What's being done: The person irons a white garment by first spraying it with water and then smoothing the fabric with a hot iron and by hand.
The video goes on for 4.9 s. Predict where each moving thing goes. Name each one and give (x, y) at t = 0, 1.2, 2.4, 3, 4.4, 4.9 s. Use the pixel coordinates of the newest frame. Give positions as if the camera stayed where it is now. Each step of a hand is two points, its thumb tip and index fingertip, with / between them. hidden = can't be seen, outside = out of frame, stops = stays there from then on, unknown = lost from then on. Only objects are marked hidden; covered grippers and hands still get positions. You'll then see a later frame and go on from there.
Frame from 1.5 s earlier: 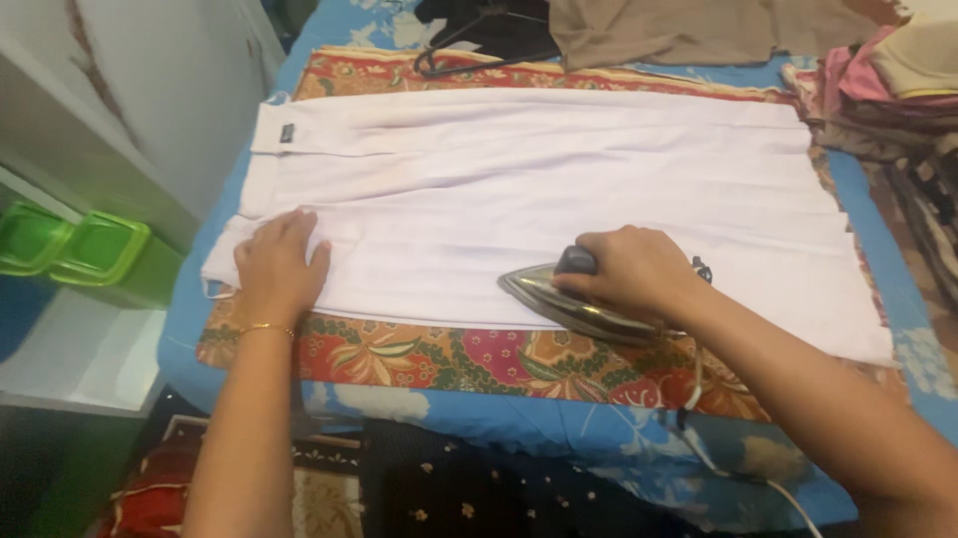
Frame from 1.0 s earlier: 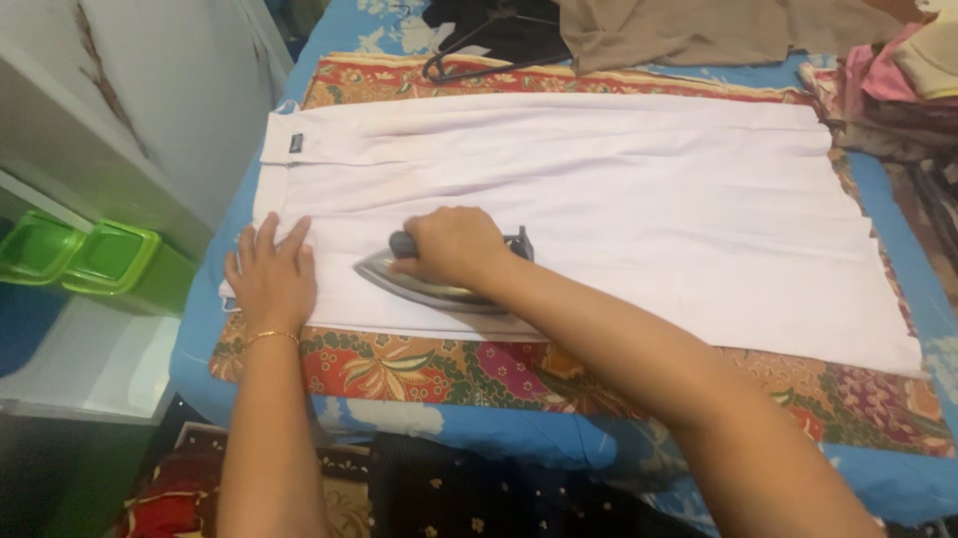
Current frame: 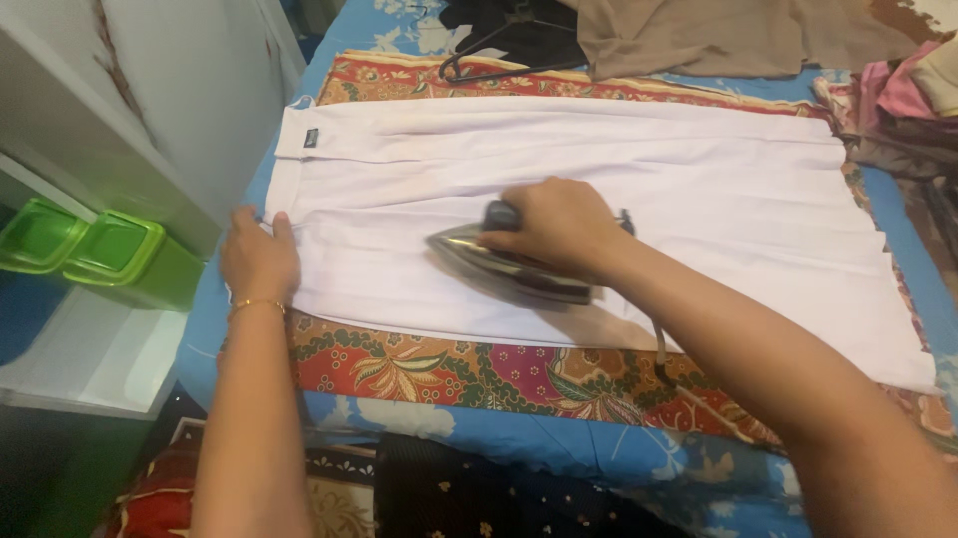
silver and black clothes iron: (527, 263) (386, 240) (382, 263) (414, 271) (431, 294) (354, 242)
white pleated skirt: (581, 217) (556, 216) stops
left hand: (288, 217)/(258, 205) (267, 219)/(263, 225) (267, 228)/(264, 242) (263, 231)/(257, 242) stops
right hand: (483, 245)/(516, 228) (335, 228)/(371, 206) (328, 255)/(363, 227) (366, 269)/(397, 244) (386, 290)/(414, 265) (300, 237)/(330, 212)

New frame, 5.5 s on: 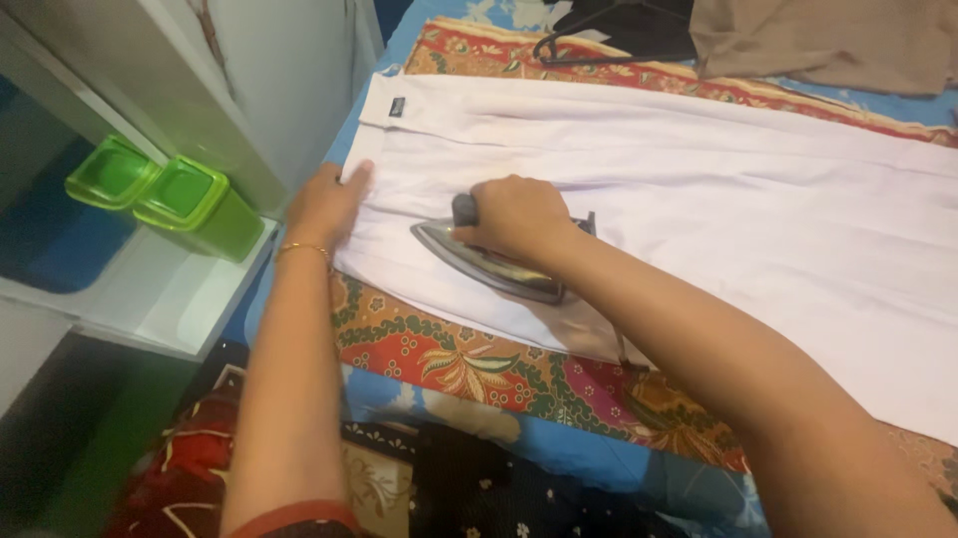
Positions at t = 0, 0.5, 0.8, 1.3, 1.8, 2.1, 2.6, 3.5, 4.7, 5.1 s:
silver and black clothes iron: (501, 254) (491, 231) (488, 238) (596, 262) (635, 346) (684, 351) (629, 357) (673, 343) (875, 431) outside
left hand: (361, 177)/(346, 182) (358, 174)/(346, 178) (355, 173)/(348, 181) (363, 201)/(350, 185) (368, 231)/(364, 193) (366, 232)/(363, 192) (409, 245)/(404, 207) (442, 247)/(429, 213) (512, 283)/(498, 241) (507, 283)/(500, 246)
right hand: (456, 243)/(487, 223) (444, 220)/(476, 197) (446, 227)/(474, 206) (547, 239)/(575, 221) (587, 337)/(626, 315) (637, 335)/(662, 317) (586, 347)/(618, 323) (628, 301)/(671, 291) (835, 394)/(869, 381) outside

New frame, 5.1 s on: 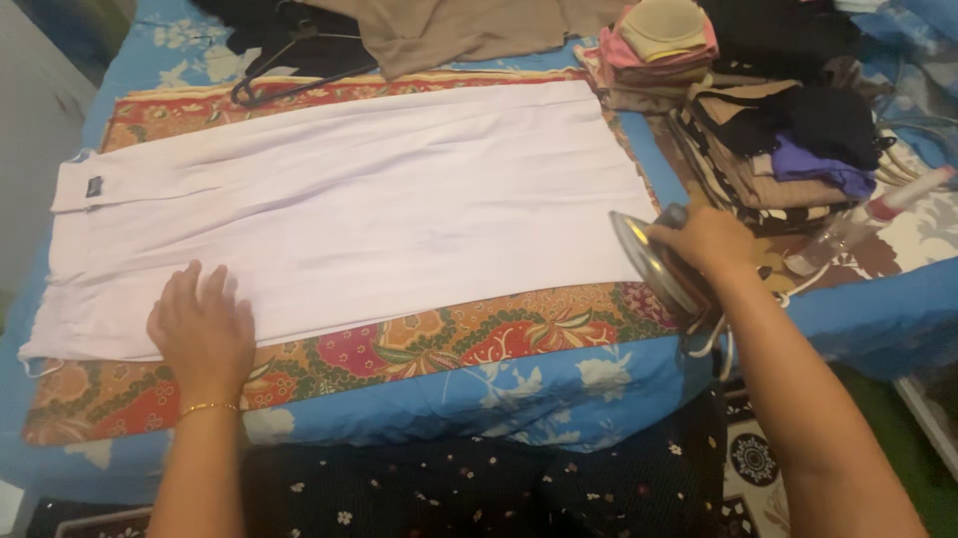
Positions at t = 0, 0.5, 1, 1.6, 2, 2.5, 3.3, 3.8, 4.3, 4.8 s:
silver and black clothes iron: (674, 266) (687, 245) (436, 290) (362, 278) (355, 266) (364, 265) (384, 266) (388, 264) (395, 262) (403, 261)
white pleated skirt: (367, 212) (367, 212) (395, 216) (353, 206) stops
left hand: (246, 304)/(221, 273) (166, 285)/(128, 268) (97, 256)/(49, 275) (59, 254)/(32, 269) (237, 273)/(217, 242) (210, 275)/(192, 246) (194, 275)/(186, 257) (192, 276)/(190, 261) (192, 276)/(190, 264) (190, 279)/(190, 270)
right hand: (645, 233)/(684, 220) (672, 208)/(715, 204) (404, 267)/(427, 245) (319, 251)/(350, 237) (306, 236)/(339, 223) (317, 231)/(353, 219) (340, 232)/(372, 219) (343, 230)/(375, 216) (354, 230)/(386, 216) (359, 227)/(392, 216)

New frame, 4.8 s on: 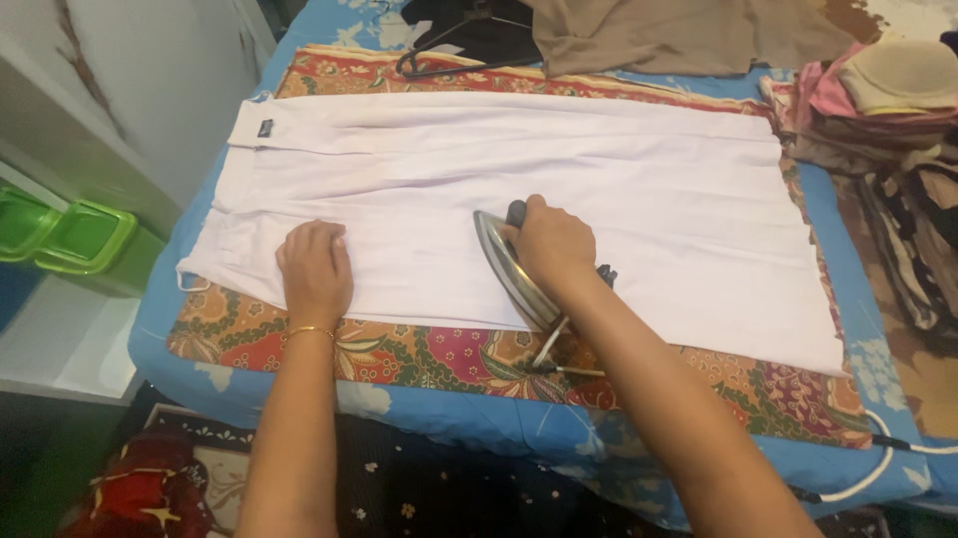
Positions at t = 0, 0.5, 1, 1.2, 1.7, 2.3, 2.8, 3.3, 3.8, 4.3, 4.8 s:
silver and black clothes iron: (534, 272) (551, 280) (496, 293) (473, 267) (472, 265) (468, 263) (475, 271) (496, 275) (559, 289) (626, 322) (601, 290)
right hand: (501, 228)/(534, 223) (520, 234)/(554, 230) (460, 253)/(491, 240) (435, 226)/(467, 215) (434, 229)/(464, 215) (430, 227)/(459, 214) (435, 237)/(463, 225) (457, 238)/(490, 224) (527, 248)/(560, 243) (592, 281)/(629, 275) (572, 246)/(607, 247)

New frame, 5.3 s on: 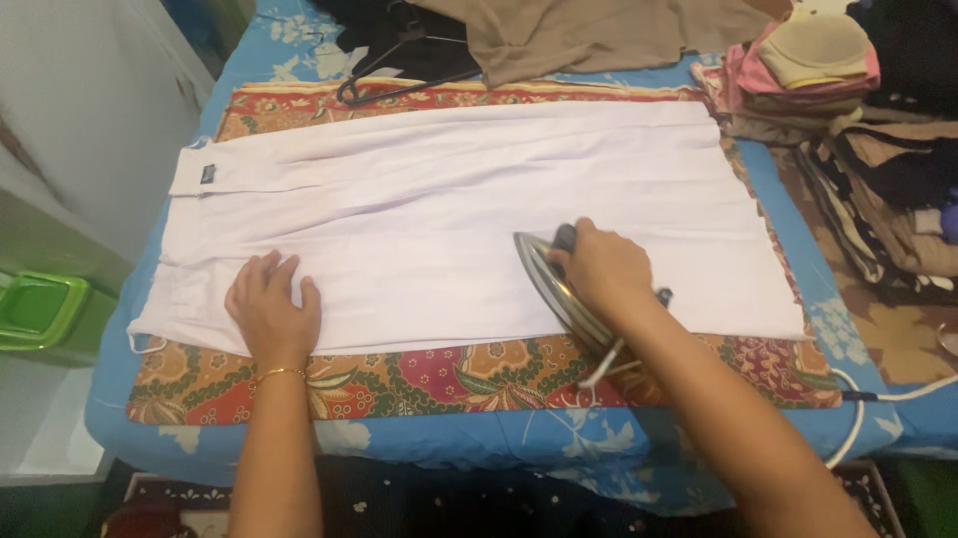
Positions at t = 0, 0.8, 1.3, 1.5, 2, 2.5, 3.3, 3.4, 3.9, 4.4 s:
silver and black clothes iron: (581, 293) (592, 283) (615, 286) (626, 299) (637, 284) (660, 279) (695, 306) (716, 326) (735, 318) (844, 323)
left hand: (308, 281)/(296, 262) (307, 282)/(294, 262) (308, 282)/(296, 263) (307, 282)/(296, 268) (307, 282)/(297, 269) (307, 282)/(297, 269) (307, 283)/(299, 267) (308, 282)/(299, 265) (564, 302)/(547, 259) (560, 299)/(547, 263)
right hand: (550, 256)/(581, 251) (561, 241)/(594, 235) (587, 240)/(621, 239) (597, 256)/(631, 250) (607, 244)/(644, 241) (632, 234)/(670, 234) (666, 262)/(700, 255) (686, 287)/(723, 279) (714, 274)/(752, 268) (836, 276)/(884, 275)

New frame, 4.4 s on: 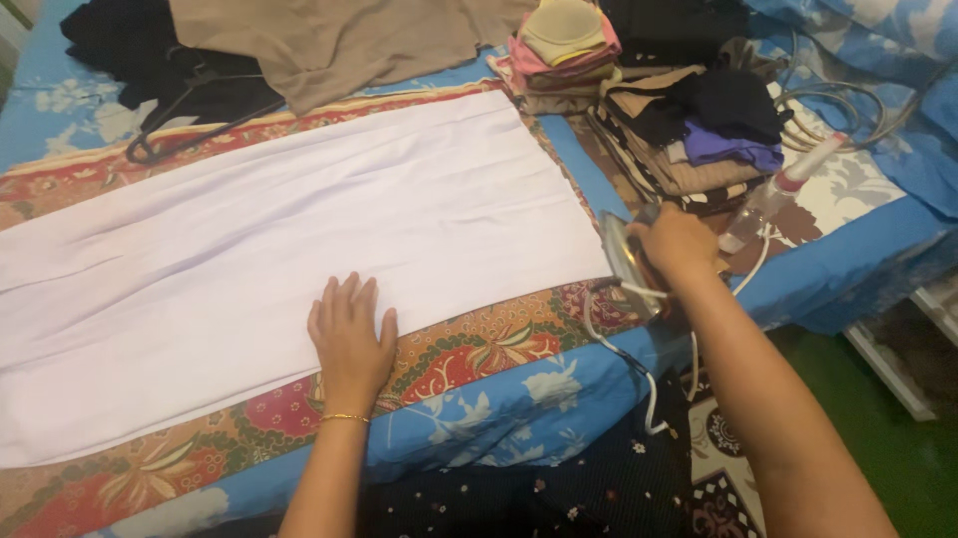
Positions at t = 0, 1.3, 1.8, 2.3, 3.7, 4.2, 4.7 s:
silver and black clothes iron: (647, 266) (692, 251) stops
white pleated skirt: (277, 262) (304, 258) stops
left hand: (391, 313)/(370, 282) (428, 225)/(429, 221) (438, 222)/(438, 221) (416, 225)/(407, 228) (378, 233)/(376, 232) (328, 254)/(317, 254) (258, 260)/(252, 259)
right hand: (628, 229)/(662, 219) (567, 208)/(561, 201) (574, 211)/(574, 194) (554, 207)/(549, 200) (529, 218)/(524, 210) (541, 219)/(540, 204) (552, 203)/(551, 197)

